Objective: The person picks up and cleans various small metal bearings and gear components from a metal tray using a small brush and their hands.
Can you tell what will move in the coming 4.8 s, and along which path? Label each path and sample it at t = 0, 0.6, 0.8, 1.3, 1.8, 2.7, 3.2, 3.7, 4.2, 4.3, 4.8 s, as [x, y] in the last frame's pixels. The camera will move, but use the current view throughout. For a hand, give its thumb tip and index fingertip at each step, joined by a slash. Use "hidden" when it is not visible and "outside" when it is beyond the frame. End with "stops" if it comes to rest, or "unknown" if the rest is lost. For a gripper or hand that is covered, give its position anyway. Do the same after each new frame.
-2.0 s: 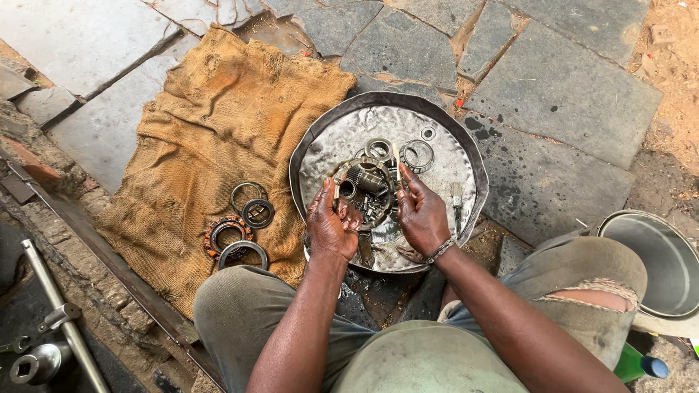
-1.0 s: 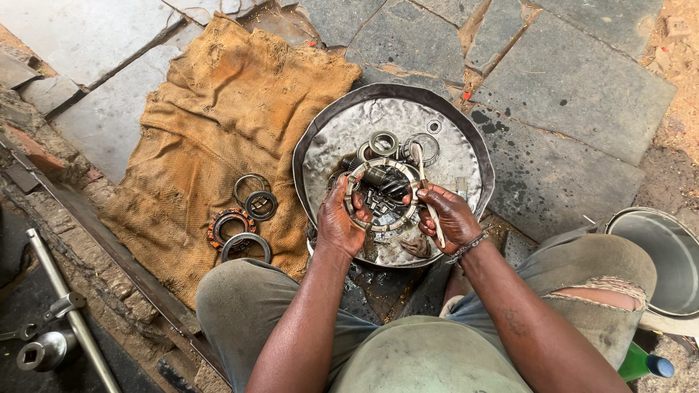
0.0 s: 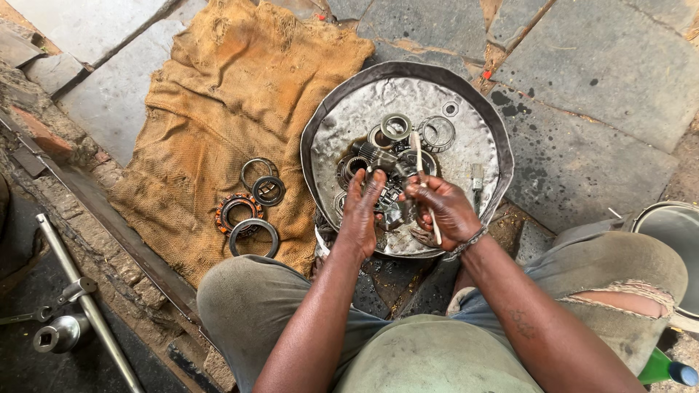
white toothbrush: [425, 188] [433, 222] [431, 224] [412, 206] [397, 193] [390, 208] [394, 199] [389, 197] [400, 190] [390, 204] [386, 198]
large grooved metal ring: [387, 192] [368, 190] [371, 187] [373, 188] [385, 204] [391, 203] [389, 205] [387, 205] [386, 205] [390, 203] [384, 199]
left hand: [381, 180]/[357, 172] [339, 168]/[373, 164] [342, 165]/[380, 161] [336, 164]/[380, 162] [348, 182]/[382, 172] [353, 181]/[387, 177] [352, 181]/[386, 177] [349, 176]/[387, 172] [352, 175]/[389, 172] [352, 181]/[387, 176] [342, 177]/[377, 170]
right hand: [411, 188]/[409, 186] [431, 228]/[432, 234] [429, 226]/[431, 230] [413, 210]/[411, 196] [409, 217]/[395, 189] [401, 235]/[382, 207] [412, 226]/[407, 208] [407, 221]/[403, 220] [408, 213]/[398, 211] [405, 227]/[394, 213] [399, 226]/[388, 204]

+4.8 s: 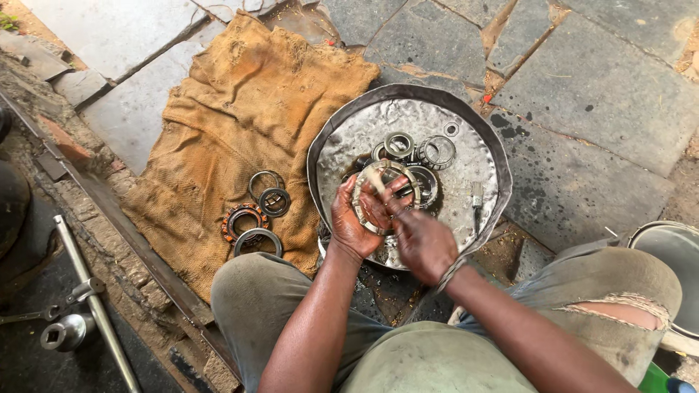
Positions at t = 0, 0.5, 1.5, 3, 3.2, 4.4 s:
white toothbrush: [389, 199] [389, 193] [389, 233] [392, 234] [414, 205] [422, 188]
large grooved metal ring: [387, 198] [388, 199] [387, 198] [353, 178] [353, 179] [375, 189]
left hand: [349, 176]/[381, 171] [349, 172]/[382, 166] [343, 172]/[384, 162] [320, 177]/[332, 143] [322, 177]/[336, 143] [342, 176]/[370, 148]
right hand: [401, 225]/[391, 205] [400, 215]/[387, 186] [407, 248]/[385, 228] [409, 264]/[391, 232] [421, 231]/[409, 202] [429, 205]/[415, 184]

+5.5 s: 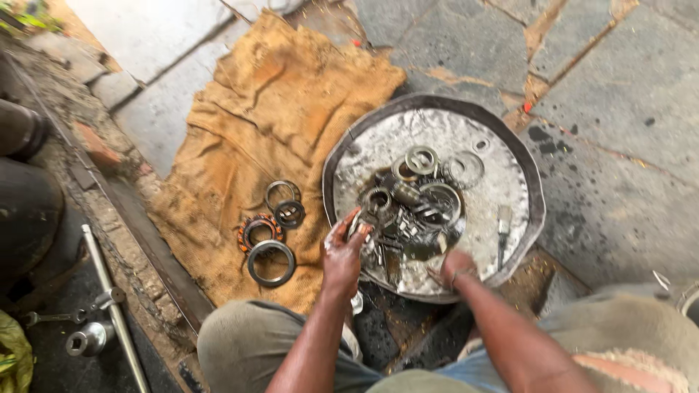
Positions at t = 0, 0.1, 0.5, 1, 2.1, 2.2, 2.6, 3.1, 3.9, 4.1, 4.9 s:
white toothbrush: [446, 251] [432, 262] [410, 229] [427, 216] [426, 226] [426, 228] [431, 223] [433, 240] [419, 230] [403, 262] [385, 265]
large grooved metal ring: [363, 227] [367, 226] [385, 225] [394, 231] [391, 229] [388, 227] [382, 226] stops
left hand: [368, 229]/[362, 210] [363, 225]/[359, 208] [369, 215]/[369, 201] [372, 221]/[372, 201] [366, 224]/[363, 196] [360, 221]/[359, 197] [353, 217]/[356, 195] [346, 215]/[350, 195] [380, 219]/[379, 200] [384, 223]/[382, 203] [376, 222]/[375, 202]
right hand: [439, 274]/[447, 263] [430, 275]/[428, 262] [419, 253]/[408, 230] [435, 244]/[428, 219] [434, 255]/[430, 228] [437, 257]/[431, 235] [443, 248]/[435, 218] [443, 261]/[435, 234] [447, 261]/[422, 234] [420, 284]/[400, 257] [397, 286]/[386, 270]

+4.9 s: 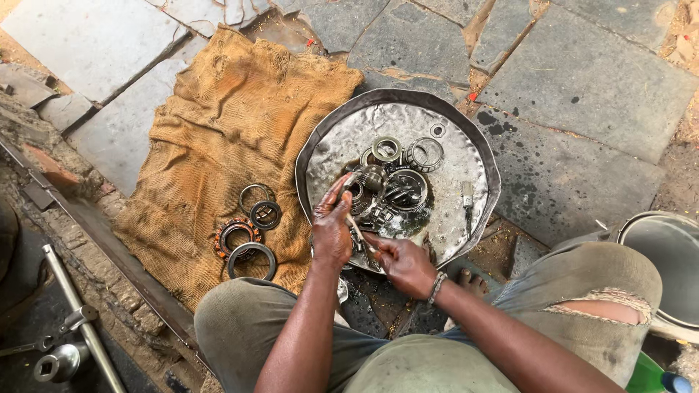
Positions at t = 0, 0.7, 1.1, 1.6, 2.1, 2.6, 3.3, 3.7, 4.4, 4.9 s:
white toothbrush: [363, 238] [389, 200] [365, 214] [397, 187] [407, 220] [436, 210] [430, 193] [420, 175] [310, 184] [388, 223]
large grooved metal ring: [355, 202] [353, 195] [350, 193] [354, 196] [358, 198] [398, 199] [386, 177] [369, 178] [285, 196] [264, 206]
left hand: [350, 195]/[348, 178] [345, 197]/[339, 180] [345, 194]/[342, 181] [354, 199]/[348, 184] [355, 194]/[355, 185] [404, 228]/[409, 223] [369, 205]/[367, 196] [365, 198]/[351, 190] [297, 180]/[294, 174] [310, 185]/[312, 183]
right hand: [375, 254]/[364, 243] [404, 198]/[388, 192] [375, 228]/[361, 208] [426, 196]/[398, 190] [416, 231]/[405, 223] [424, 208]/[416, 208] [415, 195]/[410, 189] [409, 190]/[403, 186] [303, 197]/[301, 195] [385, 236]/[387, 234]

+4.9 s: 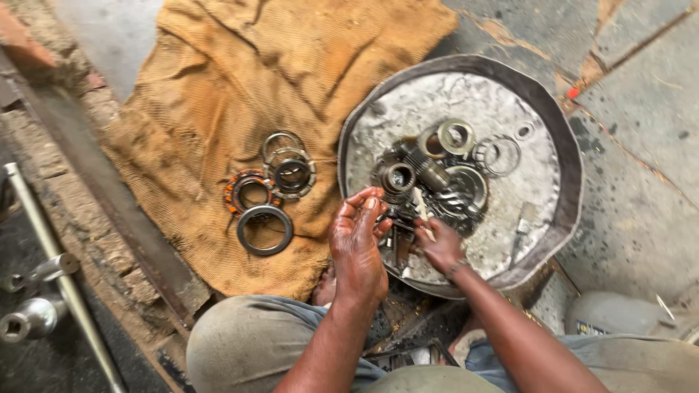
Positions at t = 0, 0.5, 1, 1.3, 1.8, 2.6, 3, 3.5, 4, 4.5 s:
white toothbrush: [424, 216] [462, 242] [496, 177] [490, 199] [536, 230] [455, 242] [435, 243] [435, 260] [457, 239] [450, 247]
bunch of thin metal rings: [496, 155] [496, 155] [496, 155] [512, 196] [480, 239] [429, 217] [420, 214] [447, 236] [432, 234] [443, 236]
left hand: [373, 202]/[373, 193] [401, 203]/[402, 206] [411, 226]/[414, 227] [413, 226]/[417, 224] [415, 208]/[424, 216] [399, 206]/[412, 202] [389, 197]/[409, 190] [410, 207]/[447, 204] [411, 206]/[430, 197] [424, 213]/[437, 200]
right hand: [418, 232]/[418, 227] [468, 252]/[469, 243] [494, 192]/[500, 180] [489, 211]/[493, 208] [522, 228]/[509, 234] [458, 259]/[456, 242] [446, 261]/[439, 242] [448, 286]/[430, 257] [472, 268]/[463, 237] [455, 279]/[448, 246]

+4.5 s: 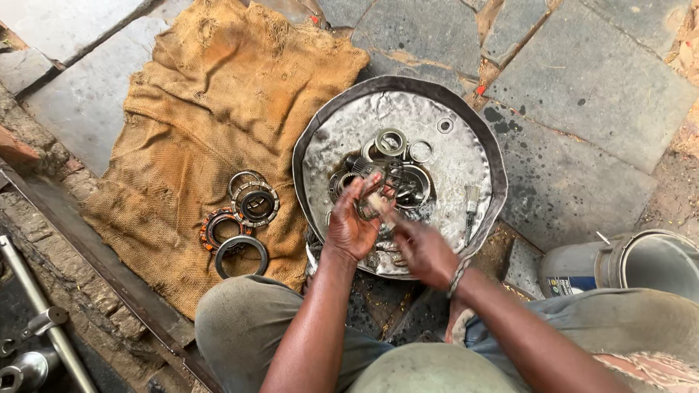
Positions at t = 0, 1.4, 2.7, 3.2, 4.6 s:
white toothbrush: [393, 217] [400, 208] [372, 243] [375, 231] [387, 223]
bunch of thin metal rings: [374, 196] [372, 199] [373, 196] [377, 196] [365, 183]
left hand: [353, 181]/[367, 176] [356, 176]/[373, 179] [348, 176]/[366, 174] [350, 181]/[374, 173] [339, 172]/[355, 170]
right hand: [403, 241]/[392, 217] [419, 231]/[395, 195] [386, 264]/[370, 226] [392, 252]/[370, 215] [402, 246]/[385, 209]

